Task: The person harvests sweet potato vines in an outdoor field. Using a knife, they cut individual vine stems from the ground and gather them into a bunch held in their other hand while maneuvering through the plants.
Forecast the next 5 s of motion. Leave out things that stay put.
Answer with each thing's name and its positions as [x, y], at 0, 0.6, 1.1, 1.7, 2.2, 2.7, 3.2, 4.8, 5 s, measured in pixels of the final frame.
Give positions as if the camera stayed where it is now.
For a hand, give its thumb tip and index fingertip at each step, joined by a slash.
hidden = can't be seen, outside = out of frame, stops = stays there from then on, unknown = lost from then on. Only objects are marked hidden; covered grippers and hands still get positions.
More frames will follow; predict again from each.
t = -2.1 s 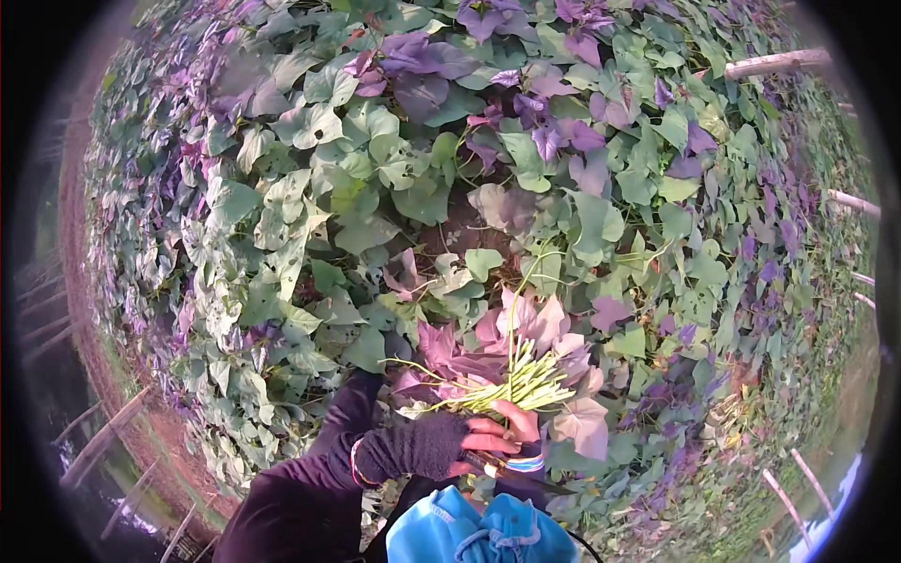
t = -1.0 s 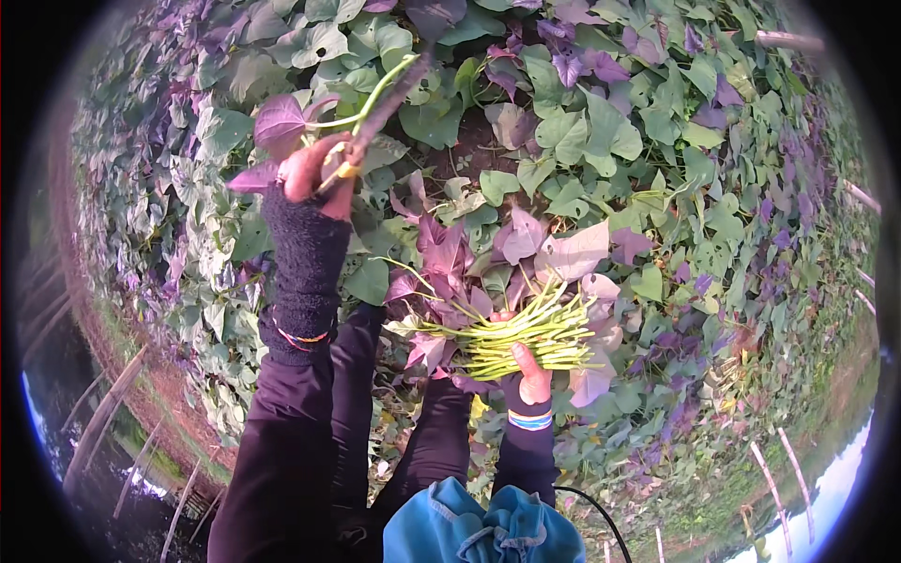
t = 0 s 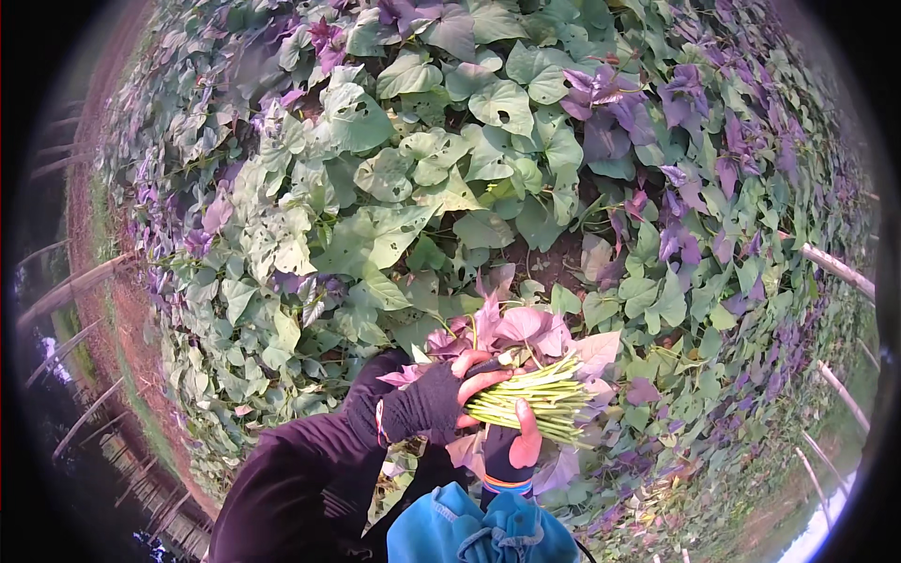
knife with black and yellow handle: [370, 254] [281, 201] [272, 324] [499, 317] hidden hidden hidden outside outside
thick bunch of sweet potato vines: [524, 387] [337, 216] [330, 203] stops
left hand: [486, 416]/[508, 370] [316, 216]/[290, 197] [271, 355]/[276, 335] [484, 371]/[478, 312] unknown
right hand: [529, 411]/[516, 372] [628, 340]/[623, 333] [722, 534]/[716, 525] outside unknown

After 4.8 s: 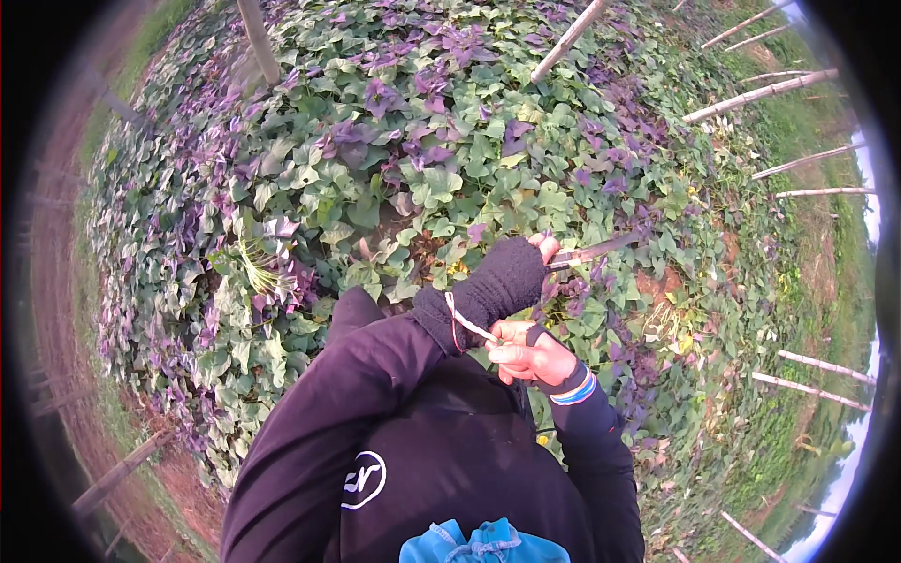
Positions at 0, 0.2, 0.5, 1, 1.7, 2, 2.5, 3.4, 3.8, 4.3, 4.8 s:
knife with black and yellow handle: [580, 255] [590, 296] [493, 186] [463, 176] [465, 182] [367, 242] [381, 214] [398, 185] [418, 248] [430, 220] [394, 204]
bunch of purple-leaved sweet potato vines: hidden hidden hidden hidden hidden hidden hidden hidden [439, 237] [460, 267] [423, 237]
left hand: [546, 265]/[545, 244] [529, 300]/[540, 304] [522, 221]/[514, 213] [499, 206]/[493, 201] [495, 214]/[492, 209] [363, 266]/[355, 254] [284, 315]/[280, 311] [390, 196]/[393, 188] [406, 243]/[423, 230] [420, 220]/[421, 218] [398, 213]/[397, 211]
right hand: [497, 346]/[491, 346] [547, 275]/[502, 276] [493, 321]/[483, 325] [492, 311]/[478, 316] [510, 284]/[500, 283] [586, 282]/[585, 278] [603, 298]/[601, 300] [406, 254]/[406, 258] [432, 235]/[428, 238] [451, 261]/[443, 263] [398, 241]/[387, 240]

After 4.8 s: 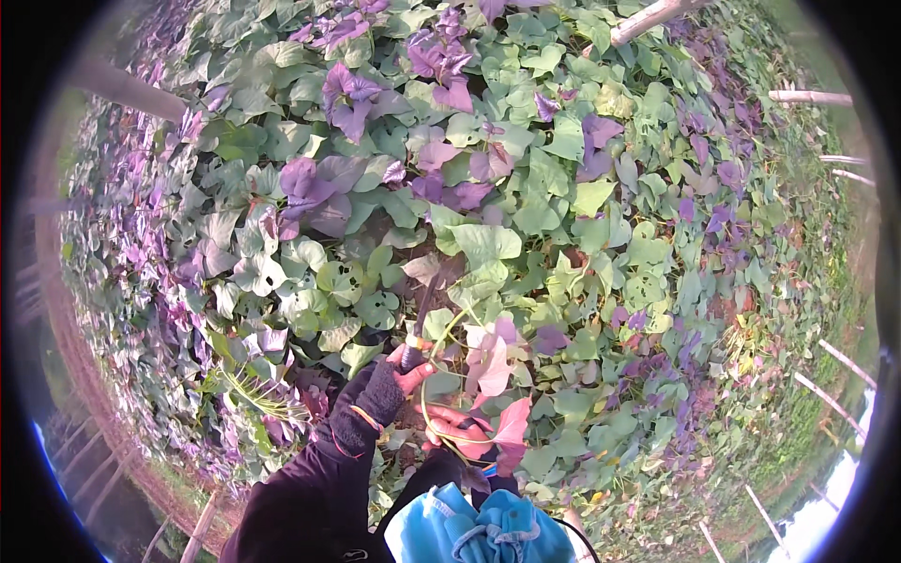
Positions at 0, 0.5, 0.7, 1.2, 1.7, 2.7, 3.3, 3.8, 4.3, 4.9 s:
knife with black and yellow handle: [418, 338] [464, 363] [417, 235] [444, 219] [555, 276] [566, 337] [360, 141] [411, 153] [374, 174] [527, 284]
bunch of purple-leaved sweet potato vines: [476, 401] [463, 323] [524, 322] [545, 331] [579, 350] [565, 304] [465, 273] [458, 197] [458, 255] [507, 249]
left hand: [429, 364]/[426, 346] [447, 365]/[450, 345] [426, 263]/[424, 252] [477, 252]/[473, 230] [542, 288]/[545, 273] [556, 346]/[566, 329] [398, 153]/[395, 143] [416, 170]/[412, 150] [379, 189]/[369, 189] [491, 283]/[510, 250]
right hand: [439, 423]/[420, 408] [502, 323]/[489, 311] [527, 330]/[516, 320] [562, 325]/[542, 326] [586, 353]/[577, 346] [595, 298]/[584, 288] [486, 253]/[471, 264] [475, 171]/[467, 175] [467, 265]/[455, 262] [541, 250]/[533, 247]

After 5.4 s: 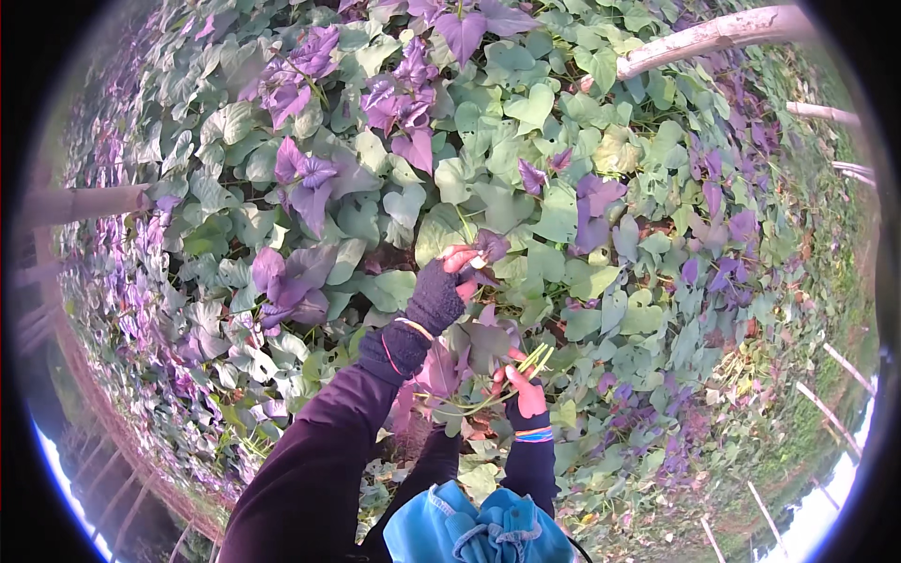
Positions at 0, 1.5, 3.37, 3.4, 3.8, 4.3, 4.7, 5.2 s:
knife with black and yellow handle: [479, 262] [514, 271] [514, 386] [522, 400] [352, 371] [273, 361] [296, 332] [347, 318]
bunch of purple-leaved sweet potato vines: [479, 377] [510, 382] [556, 477] [549, 474] [476, 423] [387, 403] [425, 374] [429, 383]
left hand: [467, 279]/[477, 256] [497, 295]/[506, 271] [489, 392]/[478, 370] [503, 411]/[494, 388] [381, 388]/[368, 369] [288, 365]/[270, 352] [280, 355]/[272, 338] [348, 346]/[336, 324]
right hand: [509, 367]/[508, 349] [550, 370]/[539, 366] [552, 489]/[548, 478] [542, 488]/[538, 478] [483, 445]/[478, 434] [409, 407]/[405, 400] [419, 371]/[415, 371] [437, 382]/[432, 364]

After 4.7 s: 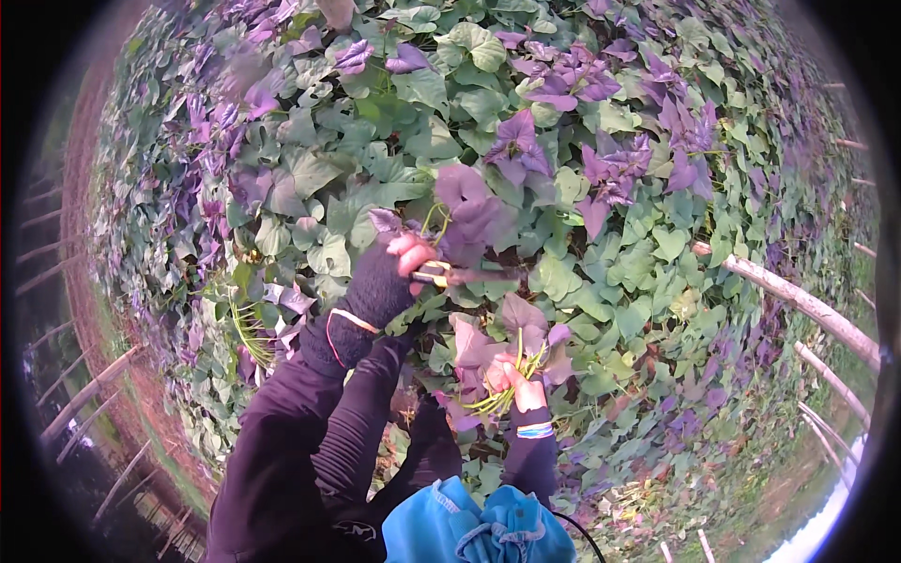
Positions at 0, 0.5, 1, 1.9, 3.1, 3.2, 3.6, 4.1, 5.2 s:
knife with black and yellow handle: [458, 276] [484, 289] [407, 259] [462, 338] [425, 288] [406, 205] [424, 73] [411, 194] [303, 350]
bunch of purple-leaved sweet potato vines: [504, 366] [492, 373] [499, 405] [472, 409] [455, 393] [460, 377] [474, 310] [424, 239] [343, 206]
left hand: [419, 282]/[426, 262] [466, 310]/[472, 287] [402, 276]/[397, 262] [466, 371]/[458, 349] [410, 287]/[410, 269] [400, 210]/[400, 189] [393, 100]/[395, 79] [362, 211]/[362, 184] [320, 255]/[319, 217]
right hand: [503, 362]/[493, 358] [502, 376]/[500, 360] [491, 430]/[486, 423] [451, 449]/[447, 444] [446, 408]/[434, 404] [457, 396]/[445, 391] [468, 316]/[460, 313] [397, 220]/[393, 222] [353, 211]/[358, 200]

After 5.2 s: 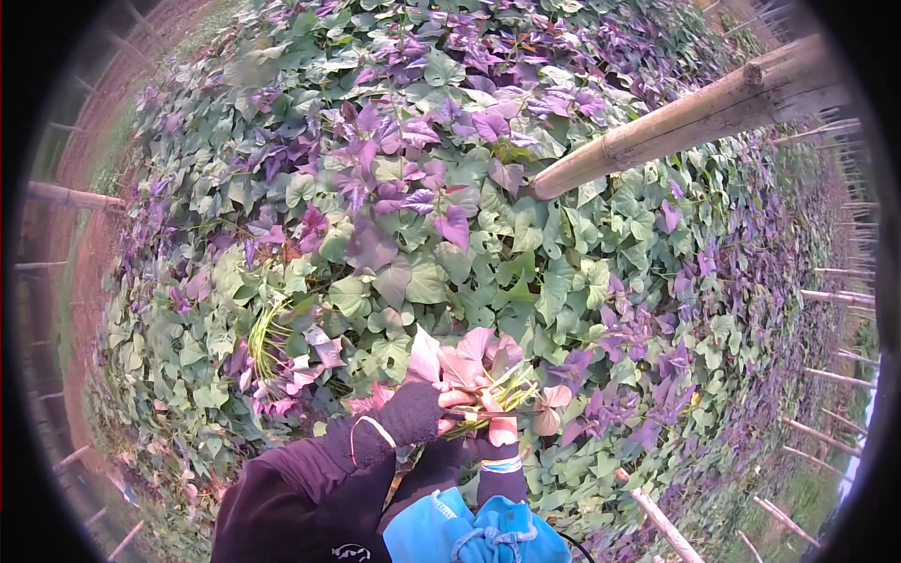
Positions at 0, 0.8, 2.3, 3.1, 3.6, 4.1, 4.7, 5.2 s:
knife with black and yellow handle: [401, 464] [541, 377] [410, 291] [368, 309] [383, 188] [465, 374] [451, 335] [509, 326]
bunch of purple-leaved sweet potato vines: [479, 387] [516, 344] [498, 331] [494, 387] [528, 363] [507, 378] [512, 355] [517, 309]
left hand: [447, 411]/[464, 388] [521, 383]/[536, 350] [413, 300]/[405, 284] [373, 306]/[368, 302] [392, 204]/[381, 183] [460, 375]/[452, 357] [463, 346]/[450, 340] [507, 346]/[510, 321]
right hand: [482, 394]/[480, 379] [514, 365]/[504, 350] [503, 366]/[498, 357] [489, 402]/[485, 401] [519, 380]/[518, 377] [498, 395]/[499, 387] [492, 396]/[496, 381] [525, 321]/[522, 306]

